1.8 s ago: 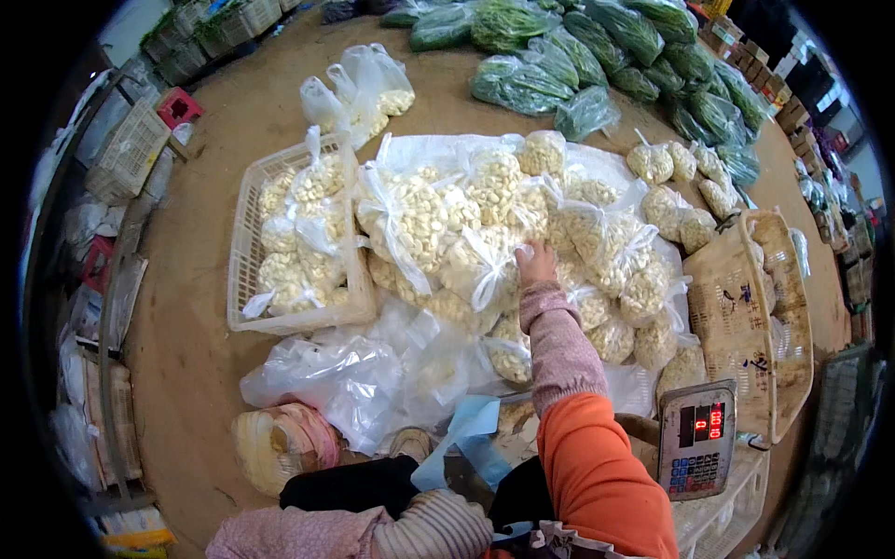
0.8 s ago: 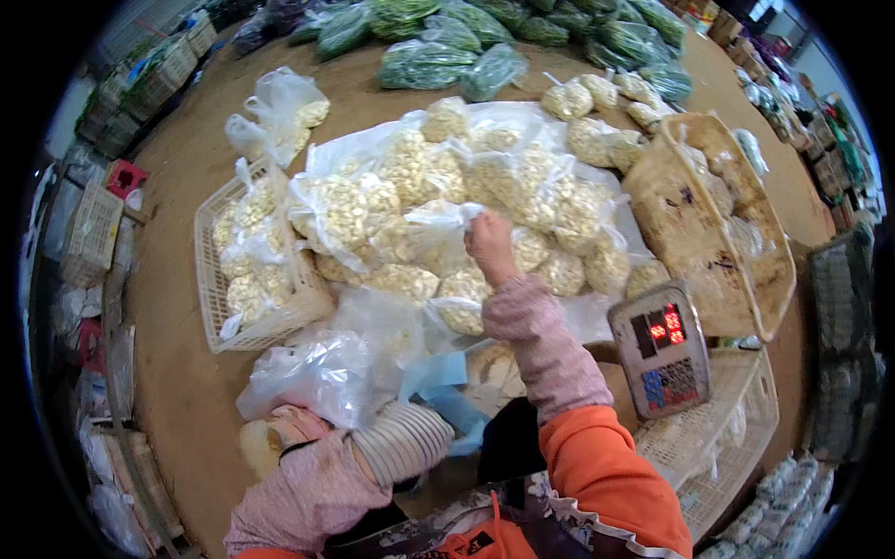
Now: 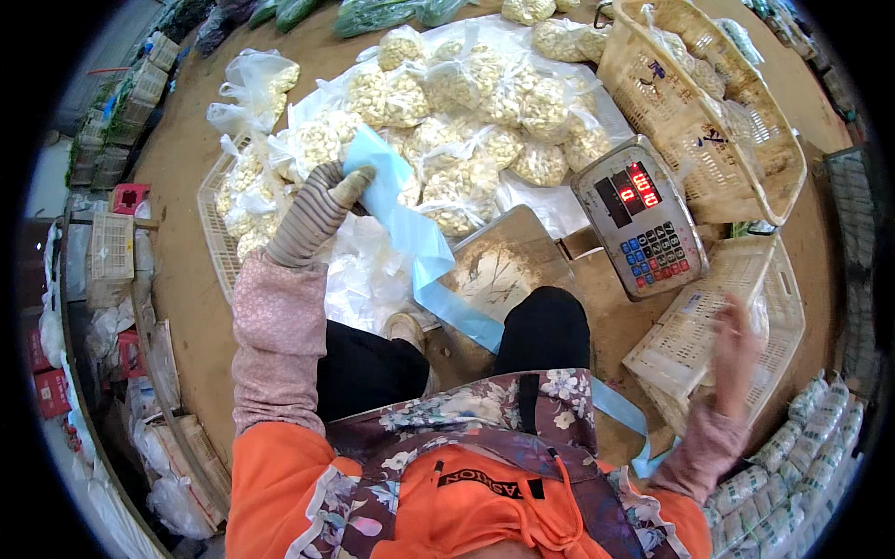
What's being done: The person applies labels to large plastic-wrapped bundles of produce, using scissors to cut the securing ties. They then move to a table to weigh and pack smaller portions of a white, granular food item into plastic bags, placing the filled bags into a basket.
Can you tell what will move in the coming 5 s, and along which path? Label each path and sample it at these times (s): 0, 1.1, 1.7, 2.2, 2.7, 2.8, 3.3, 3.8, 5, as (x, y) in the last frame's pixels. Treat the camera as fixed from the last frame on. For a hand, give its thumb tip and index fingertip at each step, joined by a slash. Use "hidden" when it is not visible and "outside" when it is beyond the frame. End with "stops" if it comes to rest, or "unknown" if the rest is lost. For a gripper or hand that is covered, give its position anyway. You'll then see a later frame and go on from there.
long blue label backing strip: (399, 210) (459, 323) (422, 335) (393, 323) (377, 275) (400, 262) (419, 273) (426, 295) (391, 279)
white printed label: hidden hidden hidden hidden (435, 183) (433, 186) (416, 232) (468, 178) hidden
white printed label: hidden hidden hidden hidden (415, 224) (414, 231) (434, 224) (452, 217) hidden
left hand: (373, 178)/(378, 190) (516, 430)/(502, 425) (382, 321)/(413, 317) (354, 376)/(360, 354) (339, 311)/(315, 222) (386, 287)/(373, 213) (403, 273)/(413, 263) (414, 299)/(428, 267) (378, 267)/(390, 270)
right hand: (719, 318)/(715, 305) (478, 298)/(504, 302) (414, 392)/(411, 383) (493, 239)/(431, 260) (423, 182)/(411, 173) (420, 190)/(407, 183) (496, 161)/(478, 183) (462, 214)/(459, 183) (523, 79)/(526, 82)

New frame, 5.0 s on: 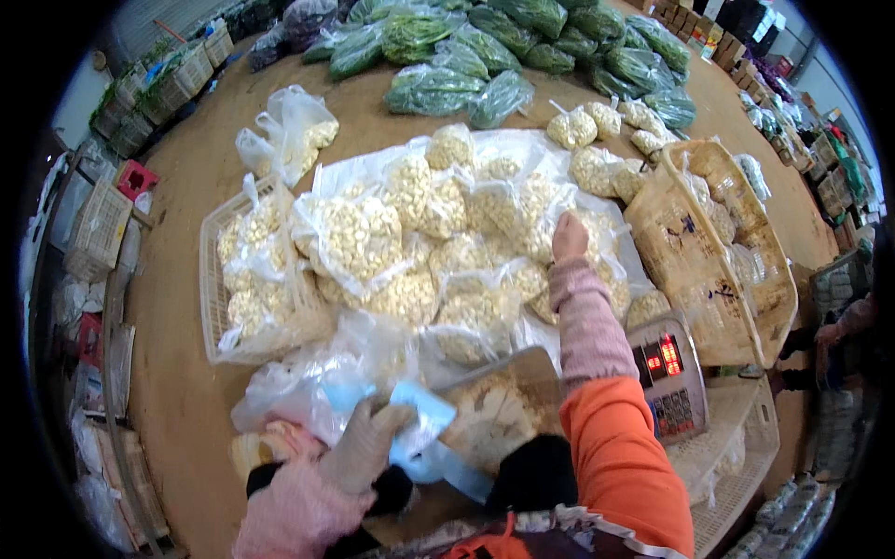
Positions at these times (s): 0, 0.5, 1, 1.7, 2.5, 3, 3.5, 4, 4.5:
long blue label backing strip: (422, 426) (402, 449) (484, 443) (525, 461) (504, 483) (480, 492) (492, 485) (510, 472) (492, 451)
bag of peeled garlic: (529, 212) (495, 198) (763, 315) (725, 513) hidden hidden hidden hidden hidden
bag of peeled garlic: (473, 324) (473, 324) (473, 324) (473, 324) (473, 324) (468, 328) (715, 448) (717, 524) (717, 524)
white printed label: hidden (412, 412) (489, 389) (551, 420) hidden hidden hidden hidden hidden
white printed label: hidden hidden hidden hidden hidden (493, 471) (517, 446) (533, 428) (559, 382)
left hand: (410, 412)/(420, 415) (383, 441)/(392, 442) (476, 427)/(490, 413) (530, 454)/(550, 435) (487, 498)/(502, 491) (474, 495)/(486, 493) (488, 464)/(508, 460) (511, 455)/(516, 448) (483, 456)/(499, 451)
right hand: (561, 215)/(561, 217) (504, 164)/(516, 164) (855, 291)/(832, 297) (608, 464)/(620, 444) (493, 307)/(501, 293) (453, 320)/(458, 323) (829, 459)/(791, 472) (714, 485)/(706, 495) (570, 366)/(553, 369)

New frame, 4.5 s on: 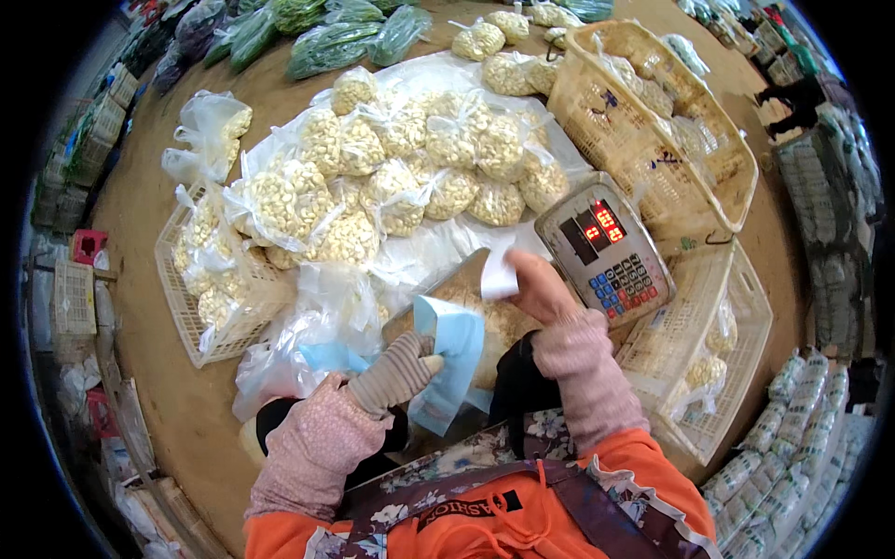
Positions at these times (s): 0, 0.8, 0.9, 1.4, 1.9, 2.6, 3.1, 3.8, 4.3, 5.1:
long blue label backing strip: (447, 356) (372, 383) (377, 370) (427, 347) (441, 360) (444, 380) (389, 361) (418, 377) (462, 438) (455, 308)
bag of peeled garlic: (499, 147) (499, 147) (510, 146) (631, 136) (717, 352) hidden hidden hidden hidden hidden
small bag of peeled garlic: (543, 183) (543, 183) (543, 183) (543, 183) (543, 183) (543, 183) (543, 183) (544, 184) (493, 354) hidden
white printed label: (498, 273) (507, 153) (507, 146) hidden hidden hidden hidden hidden hidden hidden
white printed label: hidden (365, 350) (361, 339) (428, 295) (447, 303) (503, 217) hidden hidden hidden hidden
left hand: (439, 363)/(456, 355) (353, 385)/(371, 370) (353, 370)/(366, 348) (424, 335)/(438, 316) (437, 343)/(453, 321) (419, 400)/(438, 388) (378, 396)/(400, 385) (392, 409)/(407, 397) (439, 429)/(444, 421) (443, 291)/(454, 273)
right hand: (505, 254)/(490, 262) (493, 145)/(505, 126) (522, 135)/(540, 129) (699, 134)/(694, 136) (773, 307)/(776, 307) (507, 214)/(504, 220) (557, 181)/(572, 172) (539, 198)/(560, 194) (521, 371)/(512, 321) (485, 358)/(488, 303)

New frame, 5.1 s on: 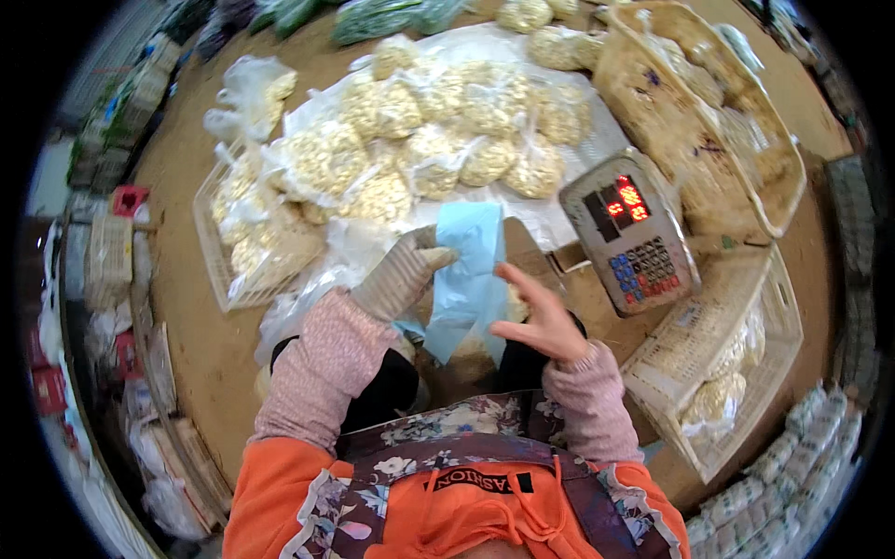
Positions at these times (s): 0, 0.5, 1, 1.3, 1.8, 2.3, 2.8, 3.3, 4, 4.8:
long blue label backing strip: (468, 273) (444, 257) (419, 272) (400, 303) (326, 331) (357, 349) (440, 400) (451, 541) hidden hidden
bag of peeled garlic: hidden (256, 226) (256, 226) (256, 226) (256, 226) (282, 230) (294, 255) (736, 355) (705, 380) (705, 380)
white printed label: hidden (438, 261) (473, 215) (493, 189) (220, 164) hidden hidden hidden hidden hidden
left hand: (457, 254)/(470, 238) (427, 298)/(438, 270) (421, 280)/(432, 264) (374, 327)/(384, 314) (381, 381)/(389, 378) (409, 396)/(415, 392) (475, 438)/(474, 427) outside unknown
right hand: (496, 326)/(504, 271) (451, 269)/(440, 269) (434, 267)/(432, 245) (509, 176)/(491, 174) (230, 177)/(239, 174) (267, 232)/(259, 219) (227, 223)/(247, 244) (785, 396)/(779, 389) unknown

